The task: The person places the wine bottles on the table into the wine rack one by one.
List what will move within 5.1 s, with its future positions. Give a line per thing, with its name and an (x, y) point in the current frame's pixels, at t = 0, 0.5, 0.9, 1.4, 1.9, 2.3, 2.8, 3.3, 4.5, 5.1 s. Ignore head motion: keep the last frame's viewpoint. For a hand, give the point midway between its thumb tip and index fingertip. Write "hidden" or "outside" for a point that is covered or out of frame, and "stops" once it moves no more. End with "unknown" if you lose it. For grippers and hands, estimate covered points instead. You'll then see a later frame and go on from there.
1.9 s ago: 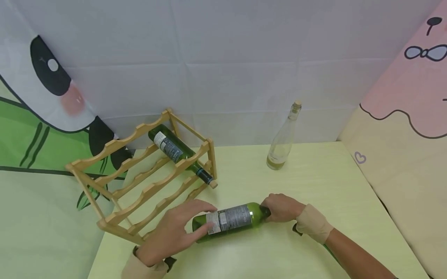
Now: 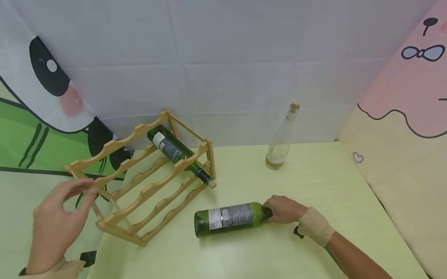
green wine bottle with grey label: (234, 218) (234, 217) (233, 218) (231, 218) (225, 219) (218, 218) (212, 213) (207, 207) (202, 204) (198, 204)
left hand: (90, 184) (73, 185) (93, 180) stops
right hand: (258, 219) (258, 221) (258, 222) (256, 225) (249, 230) (241, 232) (235, 231) (230, 230) (224, 229) (222, 233)

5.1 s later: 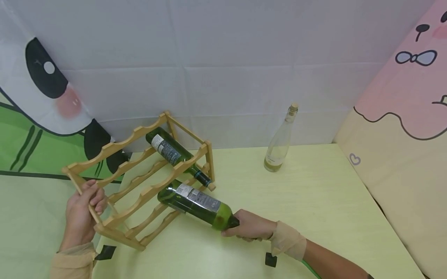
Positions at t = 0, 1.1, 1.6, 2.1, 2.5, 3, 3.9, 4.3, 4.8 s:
green wine bottle with grey label: (198, 206) (189, 204) (183, 201) (180, 198) (180, 198) (178, 194) (168, 187) (164, 184) (160, 180)
right hand: (221, 235) (210, 236) (203, 235) (195, 232) (194, 233) (191, 229) (184, 222) (179, 219) (175, 213)

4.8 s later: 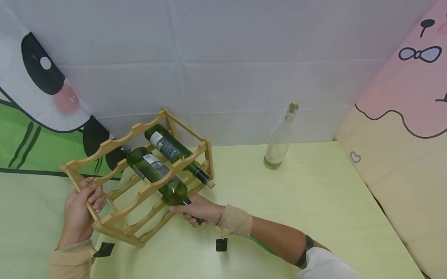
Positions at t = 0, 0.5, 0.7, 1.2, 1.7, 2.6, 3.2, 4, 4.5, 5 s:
green wine bottle with grey label: (159, 178) (157, 176) (156, 174) (154, 174) (154, 171) (154, 171) (154, 171) (152, 169) stops
right hand: (174, 211) (172, 208) (172, 207) (170, 205) (166, 200) (164, 201) (167, 207) stops

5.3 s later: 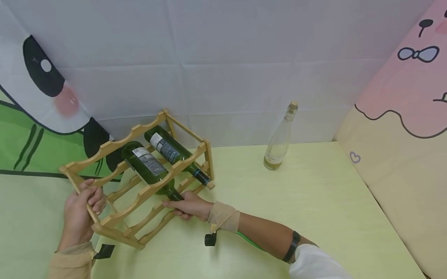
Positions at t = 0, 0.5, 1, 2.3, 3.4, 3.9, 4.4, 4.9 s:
right hand: (166, 207) (166, 203) (164, 200) (174, 197) (225, 193) (277, 145) (277, 117) (271, 112)

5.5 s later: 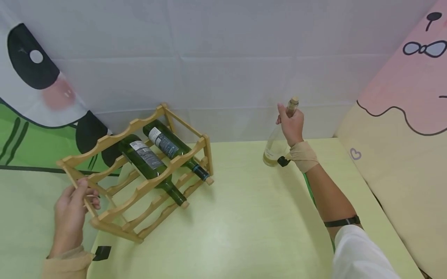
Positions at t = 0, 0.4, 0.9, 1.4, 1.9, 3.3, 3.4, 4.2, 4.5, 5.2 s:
clear wine bottle with white label: (278, 139) (279, 140) (280, 146) (272, 164) (261, 186) (252, 207) stops
left hand: (84, 180) (62, 186) (79, 188) (172, 192) (219, 212) (230, 221) (229, 221) (226, 226) (226, 229) (224, 230)
right hand: (273, 112) (275, 113) (283, 117) (289, 131) (282, 150) (270, 170) (270, 171) (269, 174) stops

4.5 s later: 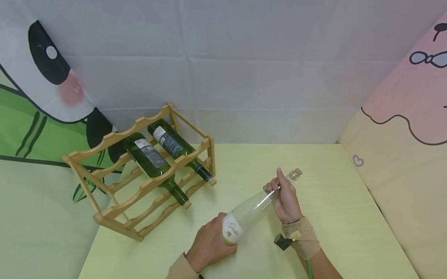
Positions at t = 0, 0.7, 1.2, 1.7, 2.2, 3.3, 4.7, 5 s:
left hand: (227, 230) (225, 231) (223, 229) (221, 230) (220, 229) (215, 228) (210, 227) (210, 228)
right hand: (272, 177) (273, 180) (272, 180) (272, 180) (273, 179) (283, 175) (263, 198) (260, 202)

